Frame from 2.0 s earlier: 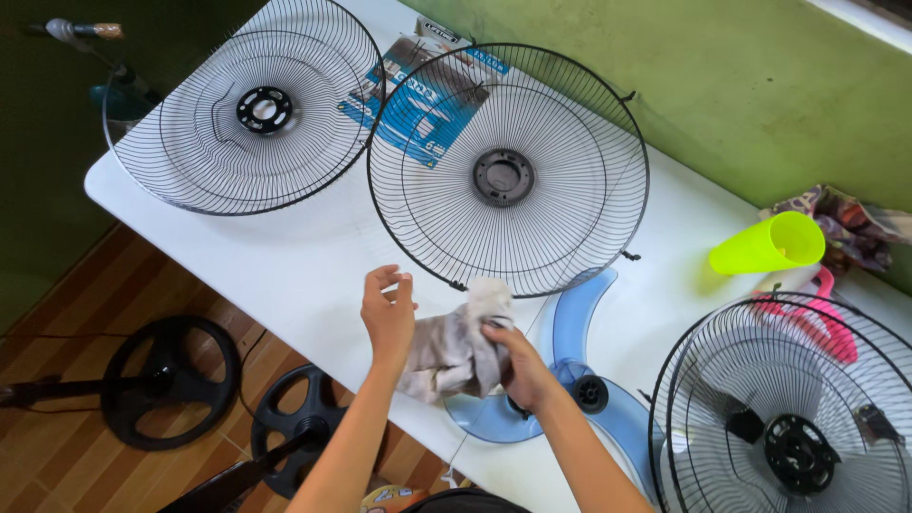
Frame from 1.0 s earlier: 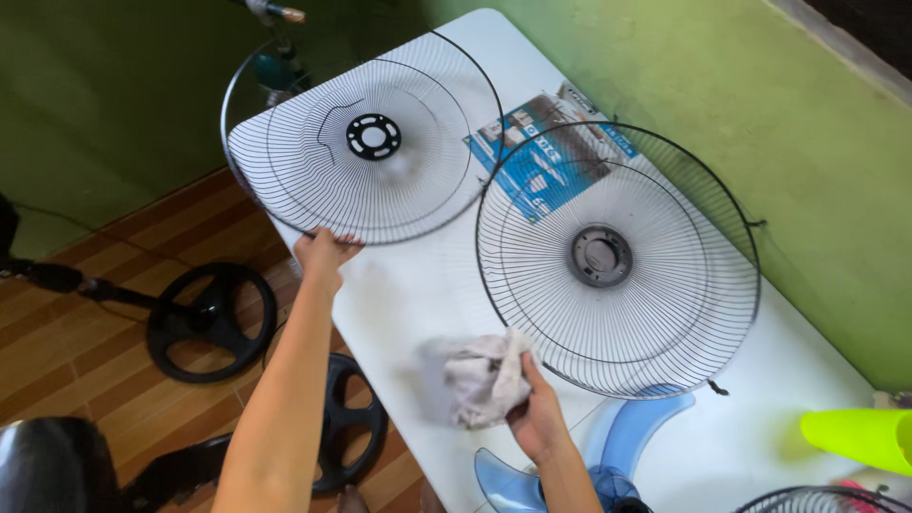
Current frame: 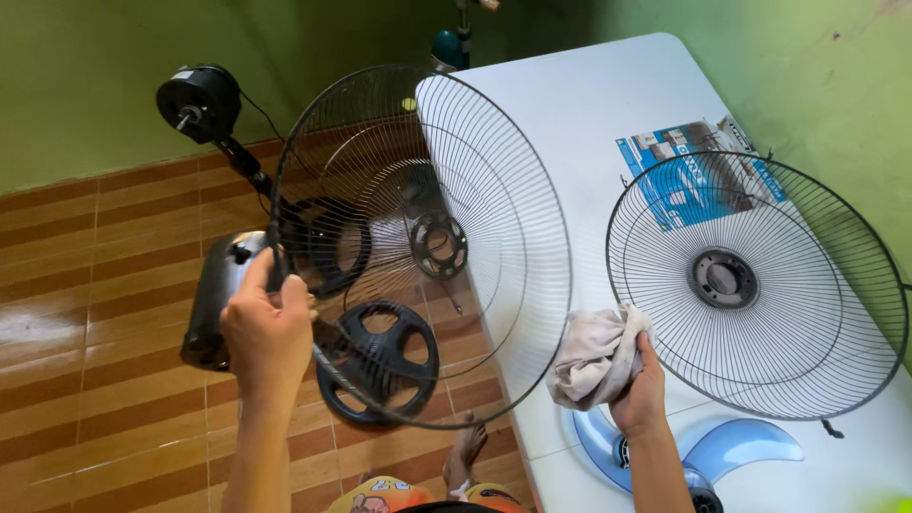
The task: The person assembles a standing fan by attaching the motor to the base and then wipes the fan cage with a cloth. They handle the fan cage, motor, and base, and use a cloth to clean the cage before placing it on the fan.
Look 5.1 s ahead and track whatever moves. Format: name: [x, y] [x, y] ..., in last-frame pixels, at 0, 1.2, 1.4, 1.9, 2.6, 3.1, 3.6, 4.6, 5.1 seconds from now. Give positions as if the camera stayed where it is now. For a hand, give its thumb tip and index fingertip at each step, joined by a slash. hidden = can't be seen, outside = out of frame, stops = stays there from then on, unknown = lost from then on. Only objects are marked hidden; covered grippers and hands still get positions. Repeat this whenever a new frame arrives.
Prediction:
black wire fan guard with slotted hub: [430, 245] outside outside outside outside outside outside outside outside
off-white cleaning cloth: [597, 356] [96, 384] [81, 390] [20, 380] outside [37, 393] outside [44, 340] outside
left hand: [293, 280]/[282, 249] outside outside outside outside outside outside outside outside
right hand: [644, 335]/[617, 319] [87, 354]/[95, 353] [62, 350]/[78, 353] outside outside [59, 407]/[26, 413] outside [67, 346]/[62, 333] [43, 402]/outside

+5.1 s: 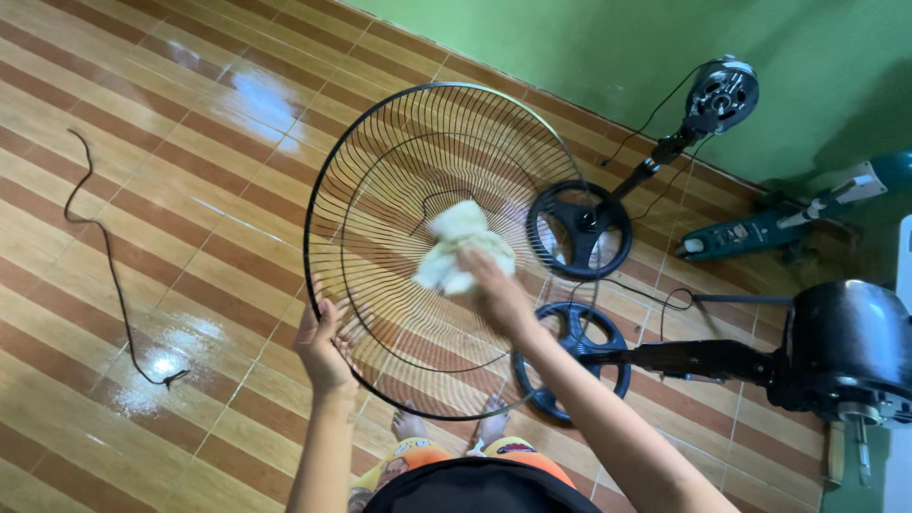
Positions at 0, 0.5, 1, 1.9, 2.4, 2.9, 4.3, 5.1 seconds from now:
black wire fan guard with slotted hub: [456, 251] [471, 250] [504, 243] [497, 256] [491, 245] [468, 244] [489, 226] [489, 229]
off-white cleaning cloth: [460, 248] [470, 257] [515, 254] [430, 277] [439, 266] [551, 244] [503, 227] [493, 230]
left hand: [328, 298]/[323, 274] [370, 308]/[355, 281] [371, 293]/[351, 255] [367, 282]/[370, 257] [361, 287]/[359, 262] [333, 293]/[335, 269] [335, 272]/[353, 256] [364, 285]/[370, 258]
right hand: [482, 286]/[458, 254] [442, 271]/[478, 243] [483, 293]/[501, 246] [417, 326]/[407, 280] [422, 319]/[409, 277] [552, 253]/[551, 220] [512, 228]/[508, 214] [519, 213]/[503, 206]

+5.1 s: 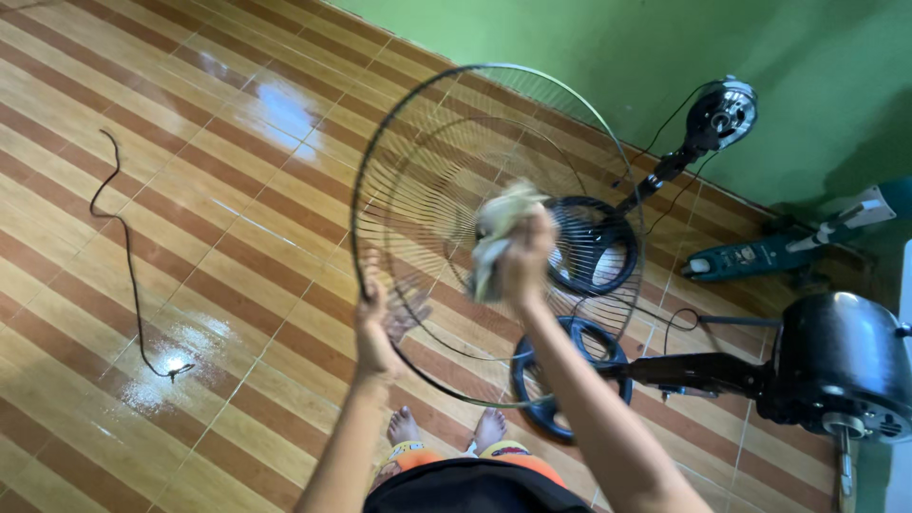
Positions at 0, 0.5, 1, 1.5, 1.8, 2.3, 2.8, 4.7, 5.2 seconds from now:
black wire fan guard with slotted hub: [497, 232] [503, 244] [489, 248] [502, 240] [505, 244] [482, 256] [510, 256] [447, 246] [489, 274]
off-white cleaning cloth: [500, 235] [508, 218] [576, 247] [499, 293] [493, 268] [537, 244] [442, 301] [564, 216] [488, 132]
left hand: [376, 281]/[381, 257] [412, 287]/[396, 254] [387, 288]/[380, 261] [435, 344]/[396, 290] [340, 311]/[331, 246] [364, 259]/[368, 236] [380, 274]/[379, 249] [314, 274]/[317, 252] [341, 292]/[351, 270]
right hand: [526, 219]/[511, 213] [503, 239]/[516, 201] [564, 252]/[562, 237] [476, 260]/[480, 260] [483, 286]/[501, 262] [521, 269]/[550, 251] [425, 340]/[397, 317] [559, 206]/[545, 187] [499, 203]/[466, 184]

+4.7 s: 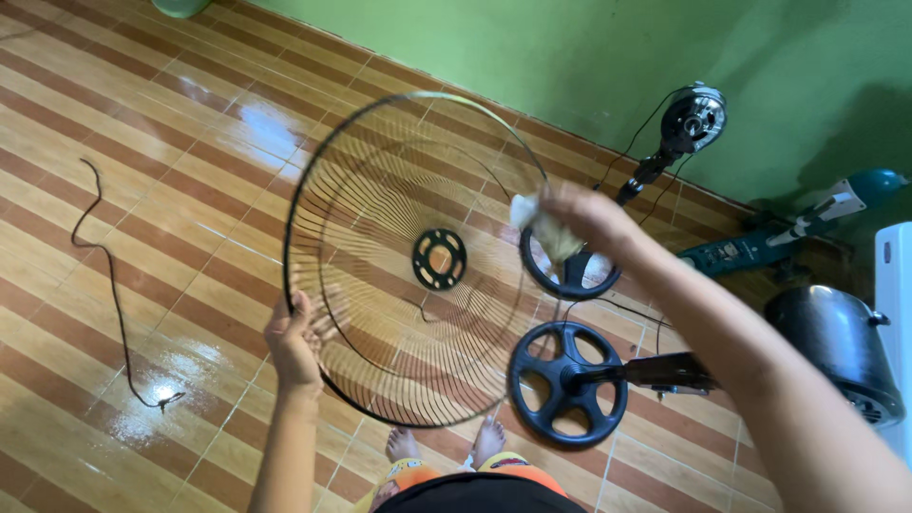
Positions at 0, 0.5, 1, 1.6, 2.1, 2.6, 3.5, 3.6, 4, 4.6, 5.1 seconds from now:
black wire fan guard with slotted hub: [432, 259] [475, 285] [479, 287] [473, 289] [478, 284] [425, 228] [471, 268] [470, 266] [465, 266] [465, 234] [440, 252]
off-white cleaning cloth: [544, 225] [467, 147] [462, 161] [456, 190] [466, 153] [520, 290] [504, 151] [494, 146] [509, 149] [379, 319] [508, 125]
left hand: [301, 294]/[303, 272] [328, 311]/[338, 288] [337, 311]/[342, 283] [331, 311]/[339, 283] [329, 311]/[337, 282] [313, 276]/[307, 258] [353, 300]/[348, 271] [349, 302]/[348, 275] [349, 302]/[346, 278] [337, 261]/[347, 246] [300, 279]/[305, 257]
right hand: [539, 215]/[525, 198] [482, 215]/[448, 199] [480, 180]/[440, 181] [461, 232]/[429, 190] [495, 180]/[458, 173] [518, 344]/[519, 337] [504, 143]/[511, 140] [495, 156]/[506, 142] [497, 186]/[495, 150] [410, 347]/[382, 314] [527, 173]/[508, 141]

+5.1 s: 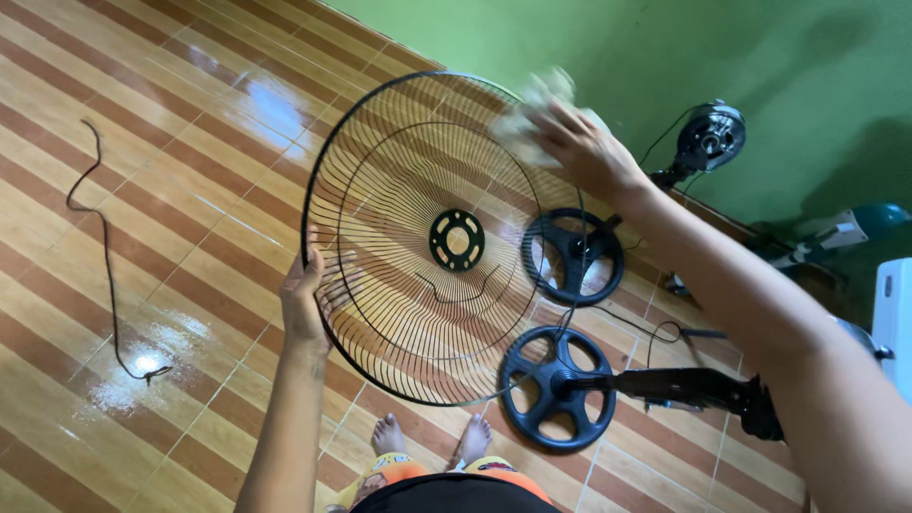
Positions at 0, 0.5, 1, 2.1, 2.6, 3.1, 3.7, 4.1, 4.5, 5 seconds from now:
black wire fan guard with slotted hub: [452, 239] [440, 255] [477, 250] [474, 236] [500, 255] [501, 254] [497, 259] [471, 257] [462, 249] [444, 250]
off-white cleaning cloth: [532, 120] [552, 208] [428, 263] [451, 322] [468, 288] [475, 232] [467, 252] [518, 249] [395, 332] [523, 244]
left hand: [312, 251]/[317, 230] [298, 272]/[303, 249] [346, 261]/[348, 240] [358, 261]/[355, 239] [372, 278]/[375, 254] [375, 278]/[370, 248] [385, 274]/[377, 244] [349, 274]/[344, 245] [359, 273]/[342, 243] [313, 283]/[314, 256]
right hand: [545, 170]/[531, 136] [568, 243]/[556, 225] [460, 273]/[483, 227] [443, 353]/[434, 344] [445, 249]/[468, 193] [501, 170]/[497, 152] [446, 229]/[425, 218] [525, 235]/[527, 197] [406, 360]/[391, 330] [533, 253]/[529, 221]

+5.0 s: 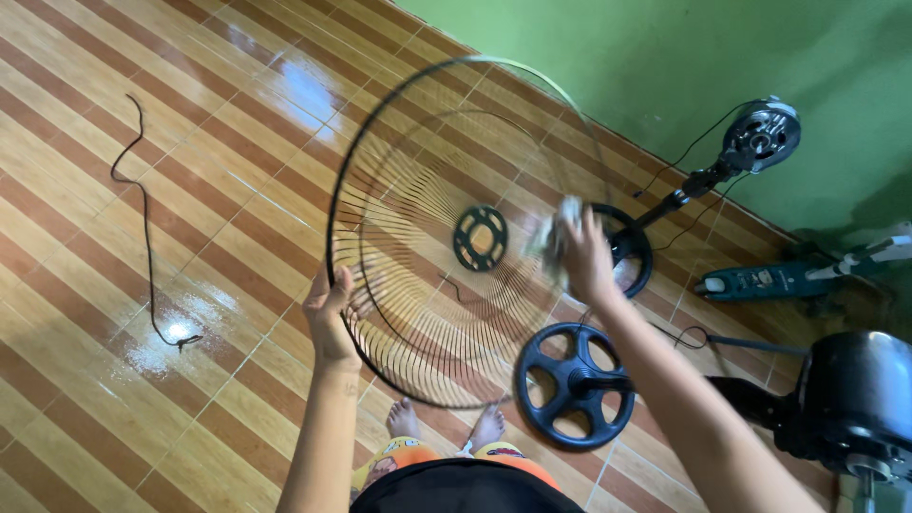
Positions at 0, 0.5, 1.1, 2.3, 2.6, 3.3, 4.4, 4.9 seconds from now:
black wire fan guard with slotted hub: [476, 237] [499, 252] [493, 237] [509, 218] [495, 216] [507, 229] [471, 282] [465, 368]
off-white cleaning cloth: [553, 234] [459, 161] [539, 343] [543, 148] [451, 218] [503, 195] [564, 396] [588, 491]
left hand: [343, 265]/[344, 237] [415, 277]/[395, 246] [388, 259]/[371, 229] [378, 247]/[386, 231] [373, 243]/[377, 220] [380, 242]/[384, 221] [404, 268]/[388, 242] [453, 327]/[453, 290]
right hand: [563, 243]/[561, 210] [482, 156]/[477, 151] [552, 337]/[533, 306] [547, 182]/[543, 167] [483, 221]/[475, 205] [533, 151]/[526, 138] [575, 370]/[571, 365] [619, 487]/[639, 477]

